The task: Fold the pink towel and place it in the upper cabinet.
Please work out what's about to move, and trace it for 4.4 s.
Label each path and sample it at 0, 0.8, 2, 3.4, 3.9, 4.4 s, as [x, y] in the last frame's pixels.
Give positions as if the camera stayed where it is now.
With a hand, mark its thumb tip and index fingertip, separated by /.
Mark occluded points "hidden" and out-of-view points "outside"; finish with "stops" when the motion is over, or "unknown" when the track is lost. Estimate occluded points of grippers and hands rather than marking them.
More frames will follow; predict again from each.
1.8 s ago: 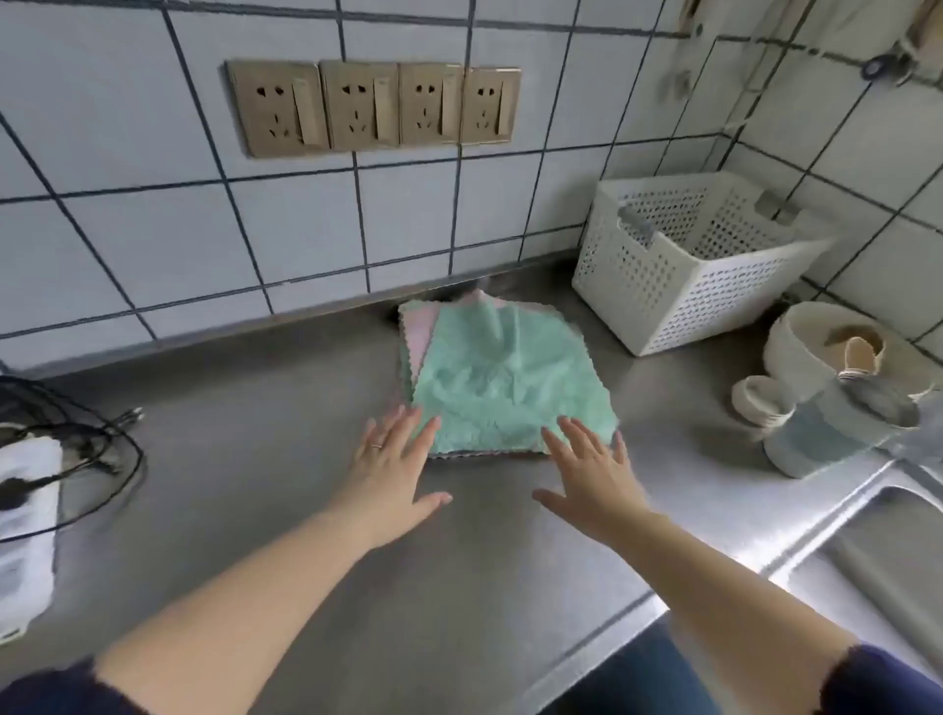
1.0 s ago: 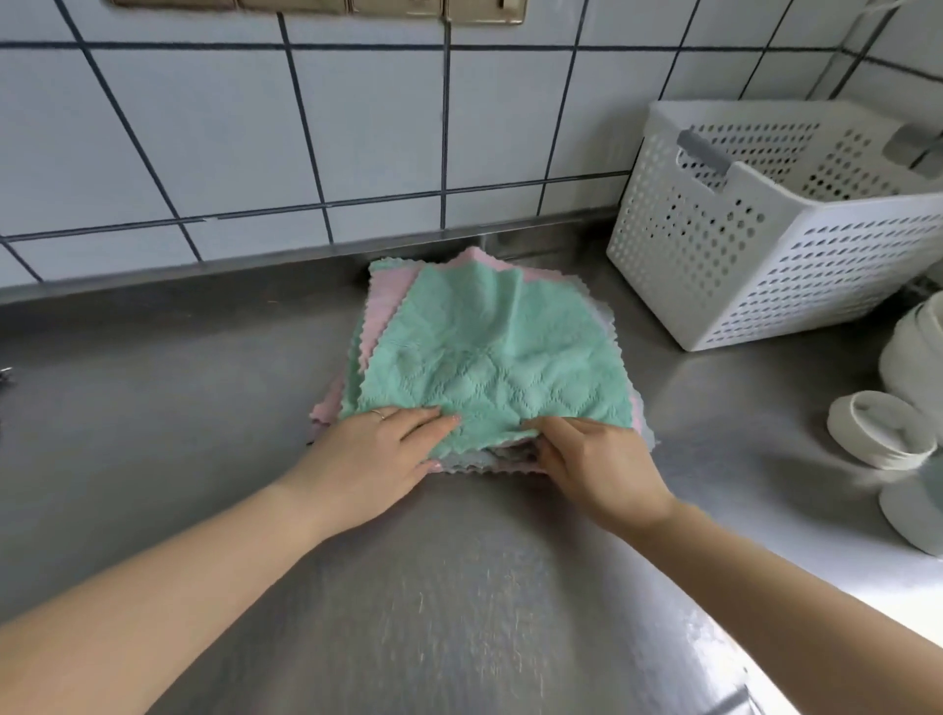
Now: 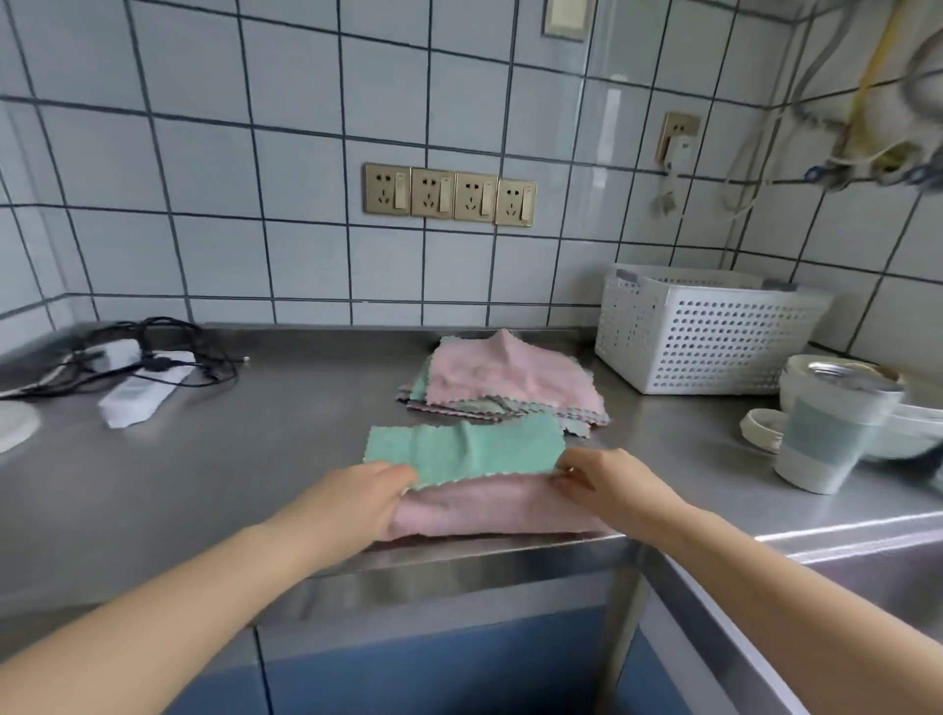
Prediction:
pink quilted towel with green reverse: [479, 475] [476, 487] [475, 475] [465, 476] [474, 469] [456, 486]
left hand: [397, 488]/[409, 486] [379, 449]/[366, 409] [378, 489]/[374, 418] [457, 465]/[449, 432] [464, 510]/[465, 505] [394, 513]/[396, 527]
right hand: [552, 472]/[554, 470] [538, 437]/[556, 446] [563, 467]/[560, 444] [459, 470]/[455, 442] [515, 509]/[510, 503] [446, 512]/[450, 517]

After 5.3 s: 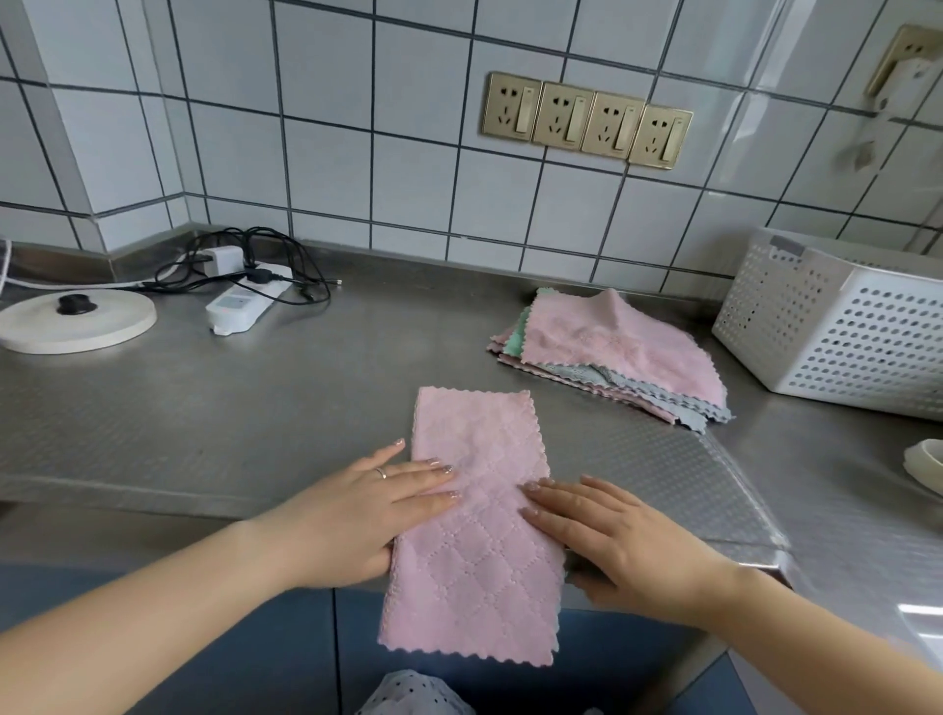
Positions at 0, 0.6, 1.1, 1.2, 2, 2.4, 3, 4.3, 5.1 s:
pink quilted towel with green reverse: [476, 519] [483, 424] [484, 431] [482, 435] [471, 439] [476, 435] [472, 412] [420, 262] outside
left hand: [385, 538]/[440, 511] [439, 422]/[408, 337] [449, 423]/[444, 382] [448, 427]/[444, 384] [460, 420]/[440, 383] [452, 412]/[431, 356] [434, 395]/[444, 350] [375, 240]/[384, 243] outside/[32, 198]
right hand: [567, 571]/[523, 506] [522, 423]/[531, 442] [531, 414]/[517, 402] [529, 418]/[515, 406] [480, 429]/[513, 399] [512, 432]/[520, 403] [511, 413]/[512, 384] [466, 248]/[443, 257] outside/[15, 216]

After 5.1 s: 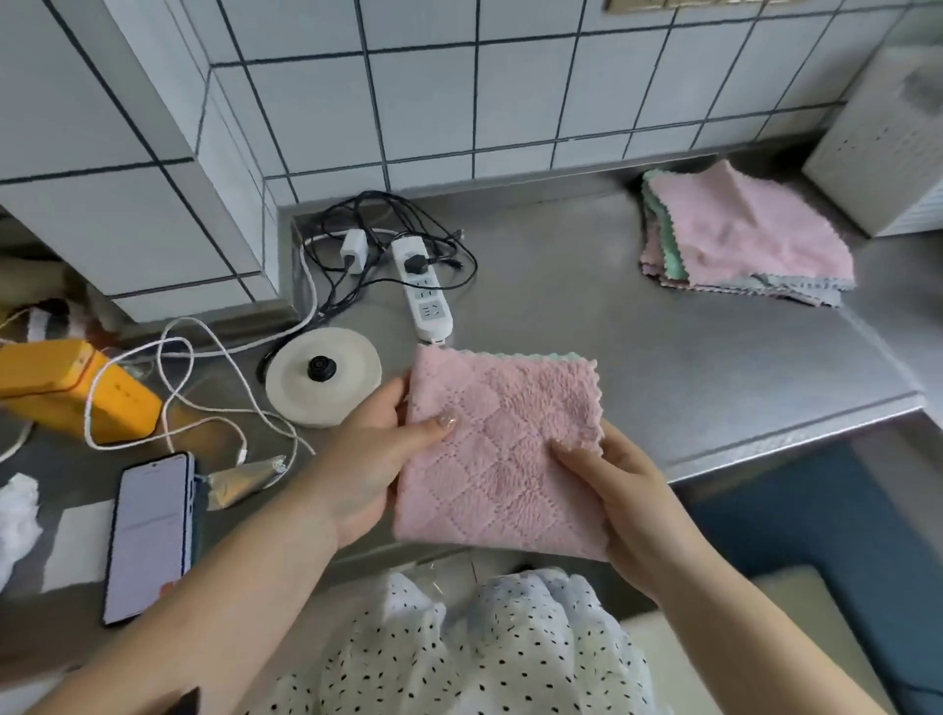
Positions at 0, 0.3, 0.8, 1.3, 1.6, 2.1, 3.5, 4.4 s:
pink quilted towel with green reverse: [501, 451] [618, 514] outside hidden hidden hidden hidden hidden
left hand: [459, 414]/[458, 372] [582, 464]/[589, 419] outside unknown
right hand: [557, 445]/[532, 420] [686, 533]/[665, 483] outside unknown

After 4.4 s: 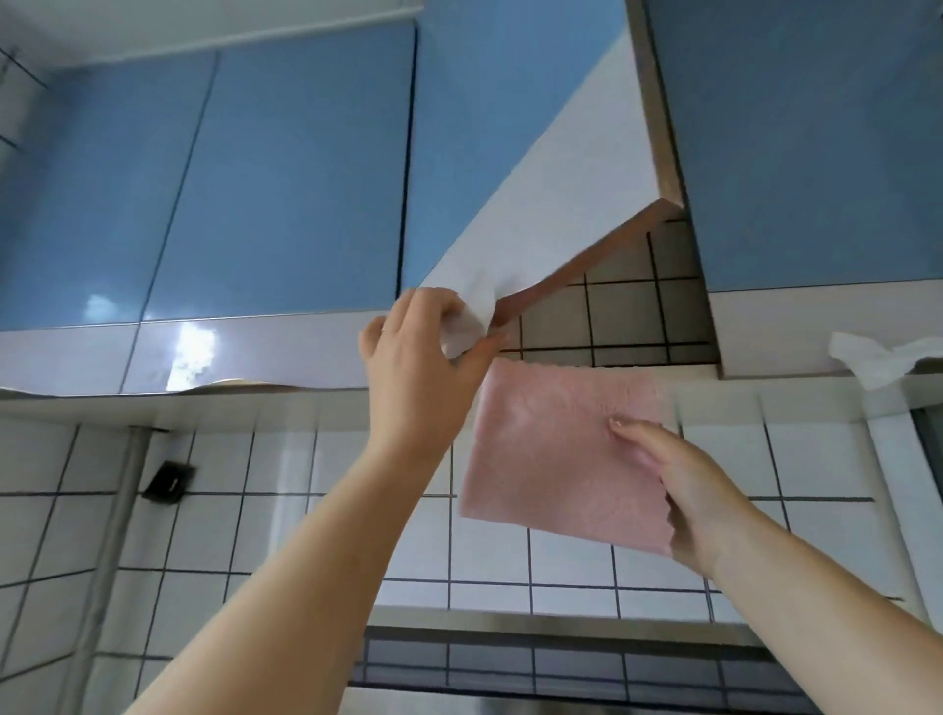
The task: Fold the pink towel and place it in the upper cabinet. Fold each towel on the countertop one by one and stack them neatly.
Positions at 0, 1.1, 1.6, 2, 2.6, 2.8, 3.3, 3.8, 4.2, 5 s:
pink quilted towel with green reverse: [567, 454] [476, 438] [542, 384] [521, 309] [511, 360] [512, 362] [496, 365] hidden hidden hidden
blue cabinet door with white strip: [530, 155] [294, 202] [294, 202] [294, 202] [294, 202] [294, 202] [294, 202] [294, 202] [294, 202] hidden
left hand: [501, 328]/[461, 317] [311, 417]/[341, 422] [484, 391]/[495, 367] [494, 293]/[489, 276] [497, 340]/[485, 356] [492, 358]/[499, 362] [455, 354]/[468, 363] [480, 340]/[498, 325] [435, 456]/[459, 427] outside
right hand: [601, 418]/[586, 428] [504, 404]/[487, 412] [561, 358]/[550, 367] [551, 331]/[548, 316] [531, 358]/[526, 352] [532, 358]/[526, 357] [508, 345]/[521, 371] [517, 331]/[536, 355] [552, 435]/[540, 419] outside

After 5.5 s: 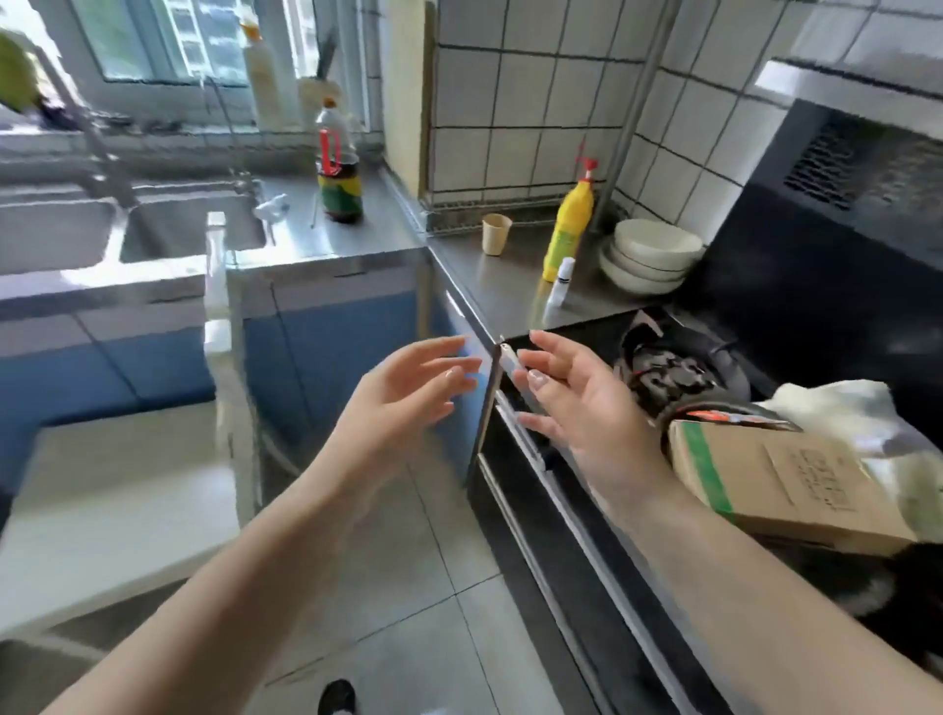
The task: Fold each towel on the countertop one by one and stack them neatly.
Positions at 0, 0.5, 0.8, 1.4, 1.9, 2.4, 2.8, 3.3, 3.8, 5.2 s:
left hand: [472, 367]/[475, 338] outside unknown
right hand: [531, 368]/[531, 332] outside outside outside outside outside outside outside outside outside

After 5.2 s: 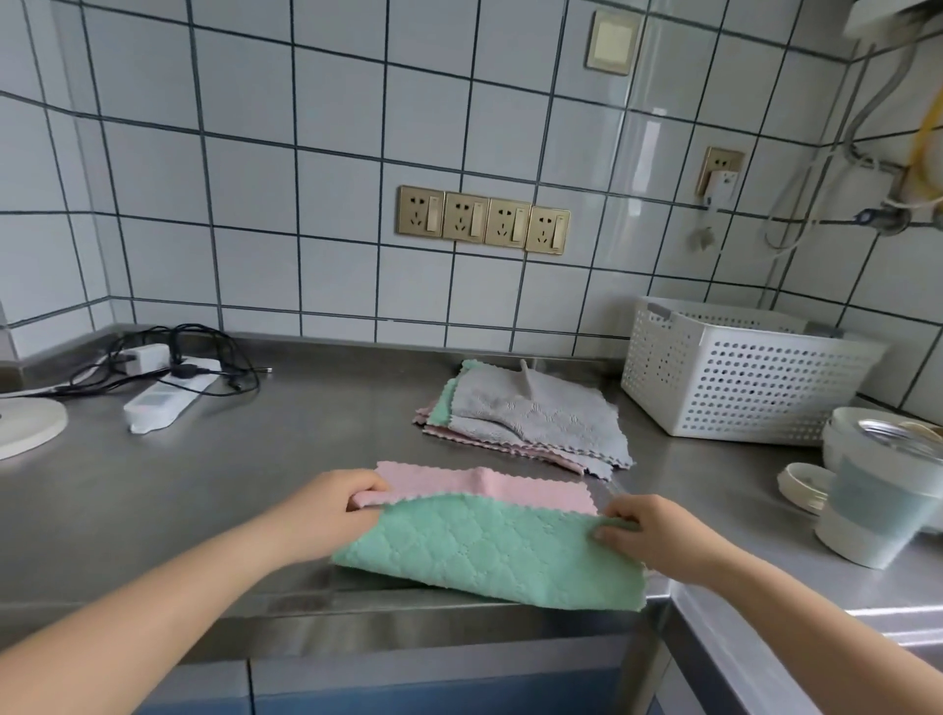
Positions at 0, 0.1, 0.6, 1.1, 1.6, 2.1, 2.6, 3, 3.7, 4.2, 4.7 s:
green quilted towel with pink reverse: [494, 541] [492, 538] [480, 518] [478, 521] [480, 519] [486, 519] [480, 517] [437, 612] [427, 598] [427, 495] [427, 509]
left hand: [374, 503]/[386, 513] [385, 497]/[391, 500] [388, 459]/[370, 473] [390, 459]/[370, 432] [455, 493]/[447, 461] [445, 491]/[430, 461] [423, 568]/[433, 566] [351, 545]/[367, 545] [319, 607]/[397, 567] [387, 494]/[368, 423] [393, 497]/[380, 452]
right hand: [591, 531]/[602, 542] [589, 522]/[600, 534] [570, 473]/[591, 492] [571, 468]/[578, 469] [454, 511]/[470, 476] [536, 515]/[540, 481] [511, 552]/[507, 557] [377, 578]/[379, 600] [497, 636]/[463, 573] [462, 484]/[469, 509] [463, 489]/[475, 478]

